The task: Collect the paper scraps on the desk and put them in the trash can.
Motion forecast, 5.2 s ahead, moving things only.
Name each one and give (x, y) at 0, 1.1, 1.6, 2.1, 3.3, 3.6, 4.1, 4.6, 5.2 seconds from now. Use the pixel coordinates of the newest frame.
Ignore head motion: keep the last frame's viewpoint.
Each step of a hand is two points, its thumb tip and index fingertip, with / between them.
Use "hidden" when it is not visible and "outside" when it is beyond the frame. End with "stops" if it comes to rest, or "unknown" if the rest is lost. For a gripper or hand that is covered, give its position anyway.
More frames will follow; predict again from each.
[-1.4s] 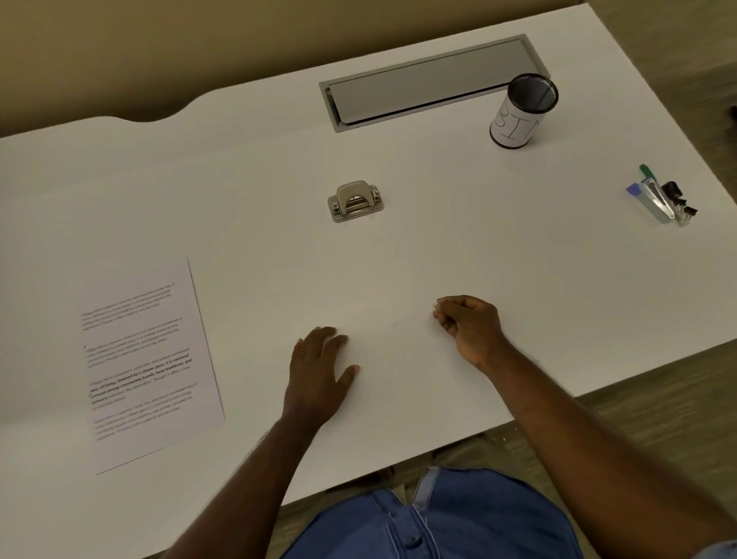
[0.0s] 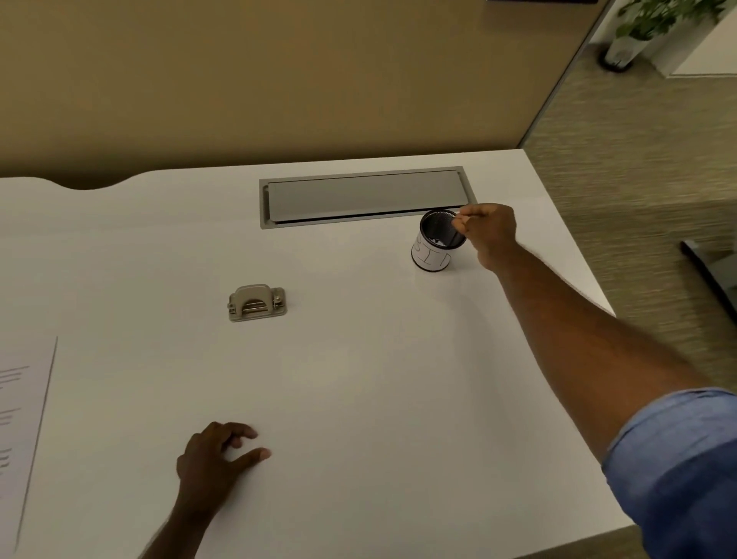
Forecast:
tiny white paper scrap: hidden hidden (254, 447) (286, 455) (348, 443) (415, 354) (459, 210) (455, 203) (457, 204)
tiny white paper scrap: hidden hidden hidden hidden (258, 436) (286, 364) (444, 212) (448, 204) (451, 204)
left hand: (270, 455)/(256, 439) (204, 524)/(192, 436) (201, 524)/(190, 437) (226, 472)/(224, 444) (250, 430)/(253, 436) (294, 354)/(295, 360) (443, 209)/(441, 215) (447, 203)/(446, 204) (444, 208)/(450, 208)
right hand: (457, 227)/(456, 219) (249, 456)/(257, 447) (262, 446)/(263, 451) (291, 454)/(287, 455) (351, 441)/(349, 441) (420, 346)/(422, 345) (465, 205)/(460, 211) (465, 201)/(460, 200) (465, 205)/(460, 202)

